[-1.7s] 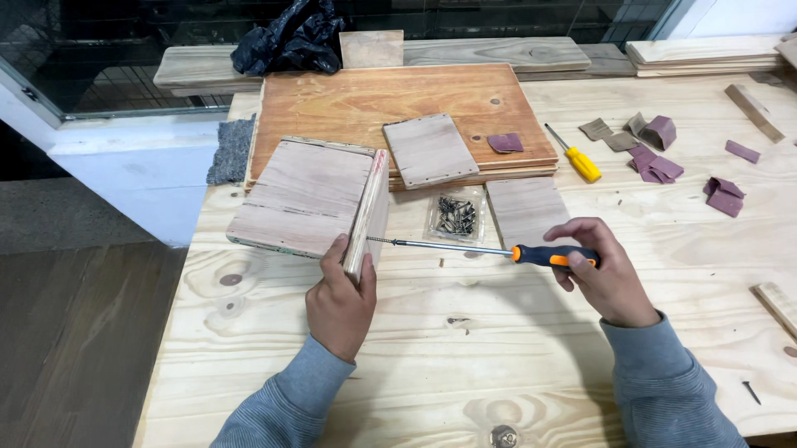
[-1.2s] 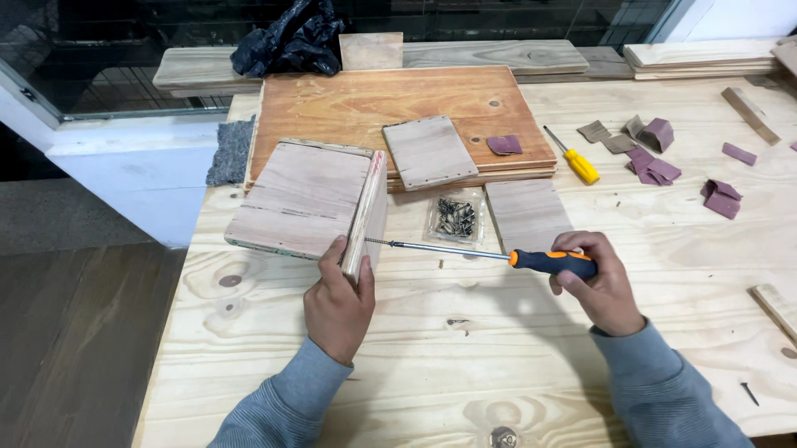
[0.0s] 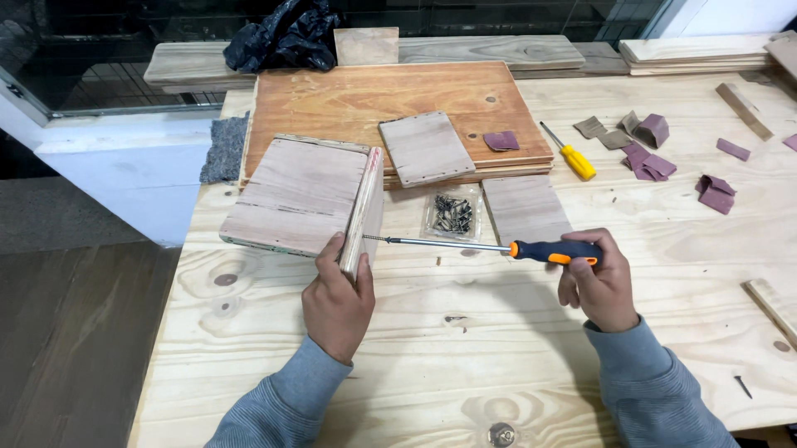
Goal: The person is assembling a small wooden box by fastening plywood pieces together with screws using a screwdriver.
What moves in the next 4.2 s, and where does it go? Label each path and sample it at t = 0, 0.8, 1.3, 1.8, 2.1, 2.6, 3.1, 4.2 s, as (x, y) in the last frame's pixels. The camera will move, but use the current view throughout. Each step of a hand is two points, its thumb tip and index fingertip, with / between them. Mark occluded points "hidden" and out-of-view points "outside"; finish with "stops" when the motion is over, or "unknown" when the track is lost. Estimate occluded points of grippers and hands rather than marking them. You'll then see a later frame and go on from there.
black and orange screwdriver: (511, 249) (506, 253) (508, 252) (506, 253) (512, 258) (505, 263) stops
right hand: (579, 257)/(570, 242) (577, 244)/(556, 245) (573, 259)/(568, 243) (572, 250)/(562, 251) (567, 273)/(570, 251) (548, 271)/(552, 269) (534, 278)/(537, 284) (541, 270)/(537, 272)

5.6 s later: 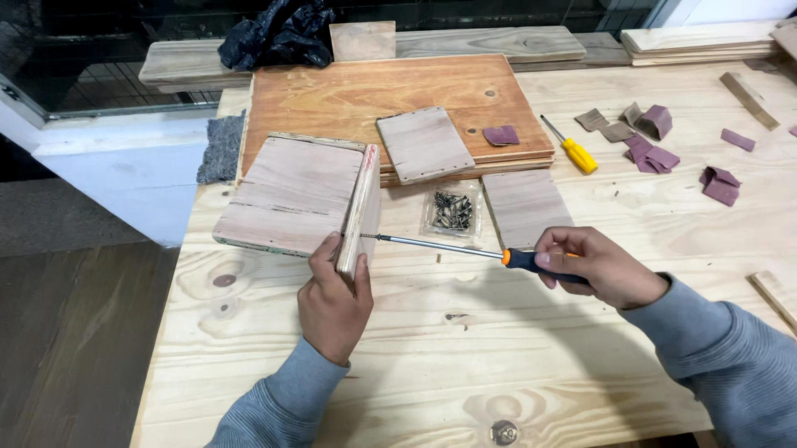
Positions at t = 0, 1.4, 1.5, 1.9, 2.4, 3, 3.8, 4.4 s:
right hand: (539, 261)/(540, 263) (533, 250)/(530, 253) (538, 257)/(539, 232) (541, 253)/(540, 249) (536, 256)/(539, 235) (541, 247)/(543, 243) (529, 261)/(528, 235) (522, 262)/(523, 237)

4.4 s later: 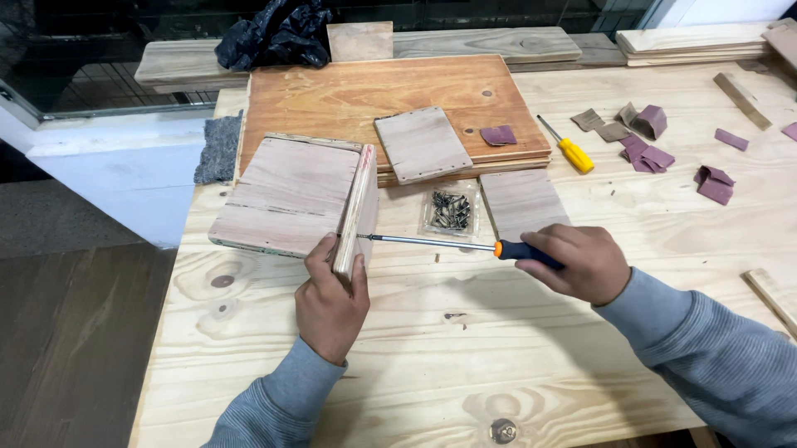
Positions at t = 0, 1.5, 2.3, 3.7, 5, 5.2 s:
left hand: (357, 261)/(330, 245) (357, 260)/(330, 244) (354, 260)/(327, 240) (359, 256)/(310, 226) (358, 253)/(327, 237) (356, 257)/(326, 239)
right hand: (520, 263)/(522, 237) (521, 268)/(515, 246) (516, 253)/(513, 269) (521, 267)/(510, 253) (515, 255)/(514, 260) (518, 265)/(518, 238)

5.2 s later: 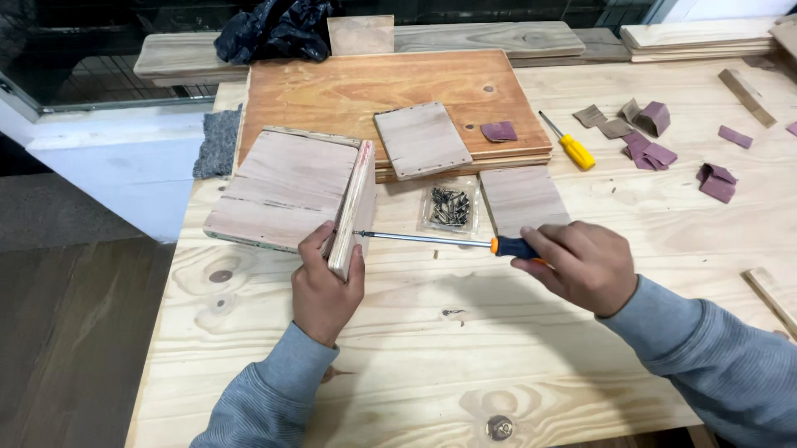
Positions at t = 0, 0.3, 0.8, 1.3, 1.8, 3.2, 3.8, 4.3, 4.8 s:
black and orange screwdriver: (491, 245) (486, 254) (485, 256) (488, 258) (486, 253) (487, 255) (481, 261) stops
right hand: (517, 262)/(517, 235) (513, 245)/(518, 280) (510, 264)/(507, 250) (515, 272)/(507, 251) (512, 266)/(510, 242) (513, 276)/(502, 245) (504, 277)/(497, 251) (507, 279)/(497, 261) (500, 271)/(496, 258)

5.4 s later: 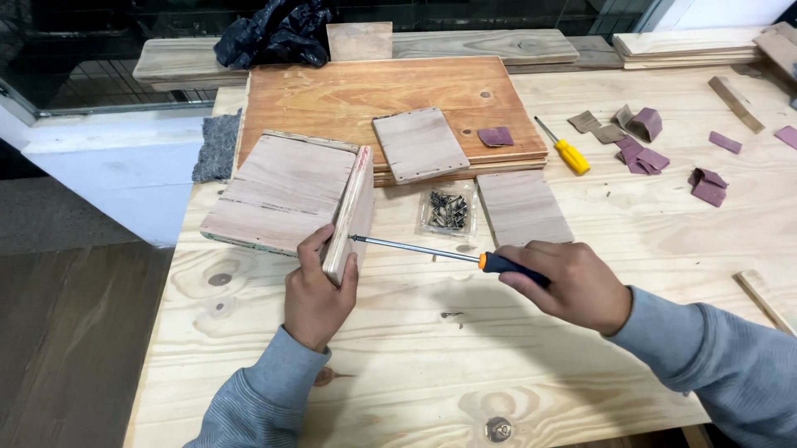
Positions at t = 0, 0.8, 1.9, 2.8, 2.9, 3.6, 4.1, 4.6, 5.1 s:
right hand: (505, 275)/(496, 248) (500, 260)/(485, 275) (499, 273)/(493, 250) (504, 264)/(501, 284) (504, 280)/(502, 271) (521, 285)/(516, 261) (511, 279)/(506, 257) (510, 284)/(502, 260) (501, 273)/(494, 252)

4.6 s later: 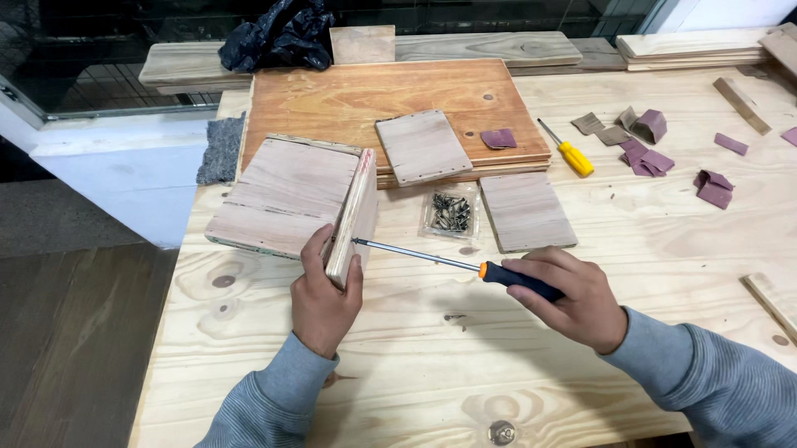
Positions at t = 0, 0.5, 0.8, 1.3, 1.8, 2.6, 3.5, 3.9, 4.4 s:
left hand: (355, 259)/(327, 225) (354, 262)/(327, 229) (354, 263)/(329, 231) (354, 265)/(334, 239) (354, 265)/(319, 223) (352, 264)/(315, 221) (352, 263)/(327, 234) stops
right hand: (513, 287)/(506, 263) (505, 276)/(497, 254) (511, 286)/(507, 283) (509, 278)/(487, 282) (503, 287)/(497, 261) (499, 280)/(494, 268) (498, 281)/(494, 259) (501, 274)/(499, 267) (524, 295)/(506, 273)

